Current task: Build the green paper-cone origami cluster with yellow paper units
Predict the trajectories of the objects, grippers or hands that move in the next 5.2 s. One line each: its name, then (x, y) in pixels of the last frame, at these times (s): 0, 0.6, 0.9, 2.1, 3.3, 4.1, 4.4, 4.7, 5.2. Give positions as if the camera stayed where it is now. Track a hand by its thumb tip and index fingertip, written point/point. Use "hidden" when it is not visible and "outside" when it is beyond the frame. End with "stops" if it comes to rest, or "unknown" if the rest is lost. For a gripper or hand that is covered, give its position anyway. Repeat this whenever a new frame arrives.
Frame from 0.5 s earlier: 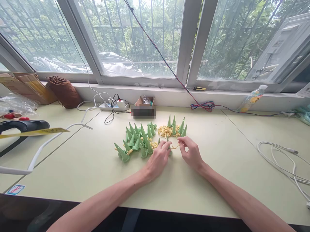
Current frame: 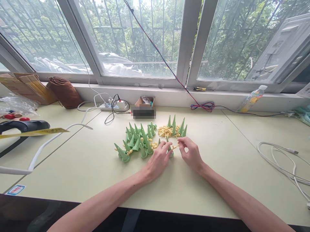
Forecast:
right hand: (181, 143)/(177, 142) (180, 143)/(177, 143) (180, 144)/(176, 143) (176, 147)/(173, 143) (175, 147)/(173, 143) (174, 148)/(172, 146) stops

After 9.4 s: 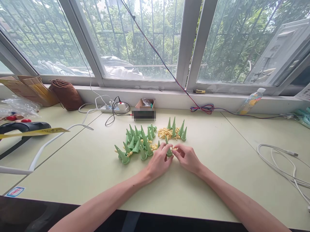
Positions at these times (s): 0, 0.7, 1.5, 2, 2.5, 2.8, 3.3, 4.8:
right hand: (173, 151)/(173, 151) (174, 150)/(174, 155) (174, 149)/(176, 157) (174, 150)/(177, 158) (174, 149)/(178, 157) (174, 150)/(179, 158) (175, 149)/(183, 158) (178, 145)/(177, 150)

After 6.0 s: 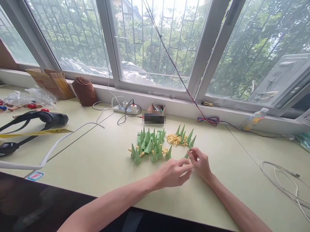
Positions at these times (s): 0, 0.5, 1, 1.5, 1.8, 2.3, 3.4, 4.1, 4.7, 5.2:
green paper cone: (188, 153) (185, 153) (179, 149) (169, 151) (169, 152) (168, 152) (168, 154) stops
pile of green paper cones: (151, 138) (151, 138) (151, 138) (151, 138) (151, 138) (152, 137) (153, 135) (156, 134) (161, 134) (163, 135)
left hand: (188, 169)/(191, 167) (195, 185)/(188, 186) (143, 129)/(139, 128) (145, 141)/(140, 131) (149, 144)/(141, 125) (150, 143)/(143, 128) (146, 146)/(146, 125) (149, 142)/(154, 127) (153, 142)/(160, 130) (156, 142)/(164, 129)
right hand: (190, 152)/(191, 154) (184, 154)/(189, 158) (178, 152)/(179, 154) (171, 158)/(171, 147) (171, 159)/(171, 148) (171, 159)/(170, 149) (172, 159)/(170, 149) stops

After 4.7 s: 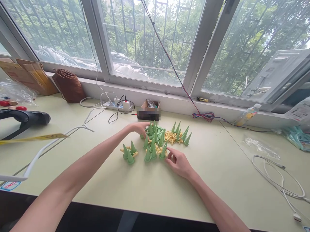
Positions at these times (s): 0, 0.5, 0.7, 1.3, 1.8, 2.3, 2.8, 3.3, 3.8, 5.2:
green paper cone: (163, 152) (162, 153) (162, 153) (162, 153) (162, 153) (162, 152) (162, 152) (162, 152) (160, 151) (149, 149)
green paper cone with yellow unit: hidden hidden hidden hidden (147, 142) (141, 144) (139, 147) hidden hidden hidden
green and yellow origami cluster: (153, 152) (153, 152) (153, 152) (153, 152) (153, 152) (153, 152) (153, 152) (153, 152) (153, 151) (141, 154)
left hand: (147, 141)/(155, 128) (151, 141)/(159, 127) (151, 140)/(159, 125) (147, 136)/(150, 124) (151, 135)/(150, 132) (140, 135)/(138, 142) (149, 133)/(146, 138) (156, 138)/(154, 139) (153, 137)/(151, 142) (146, 136)/(144, 138)
right hand: (167, 159)/(165, 148) (166, 159)/(164, 149) (166, 159)/(163, 149) (166, 160)/(163, 149) (166, 159)/(163, 149) (165, 159)/(163, 148) (165, 159)/(163, 149) (165, 159)/(162, 149) (161, 157)/(161, 152) (149, 156)/(150, 147)

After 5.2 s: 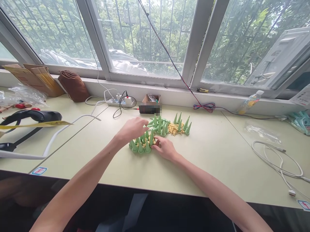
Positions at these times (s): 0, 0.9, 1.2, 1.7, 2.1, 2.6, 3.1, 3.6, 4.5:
green and yellow origami cluster: (144, 144) (142, 142) (142, 142) stops
left hand: (147, 128)/(146, 130) (152, 157)/(153, 156) (151, 158)/(153, 157) (145, 155)/(125, 137) (148, 150)/(131, 133) (146, 149)/(134, 131) (144, 148)/(134, 130) (144, 149)/(130, 128) (160, 107)/(155, 113)
right hand: (152, 146)/(152, 138) (152, 146)/(152, 137) (153, 146)/(154, 136) (149, 150)/(152, 132) (147, 151)/(149, 132) (145, 149)/(147, 132) (145, 147)/(146, 131) (147, 147)/(149, 130) (183, 128)/(191, 121)

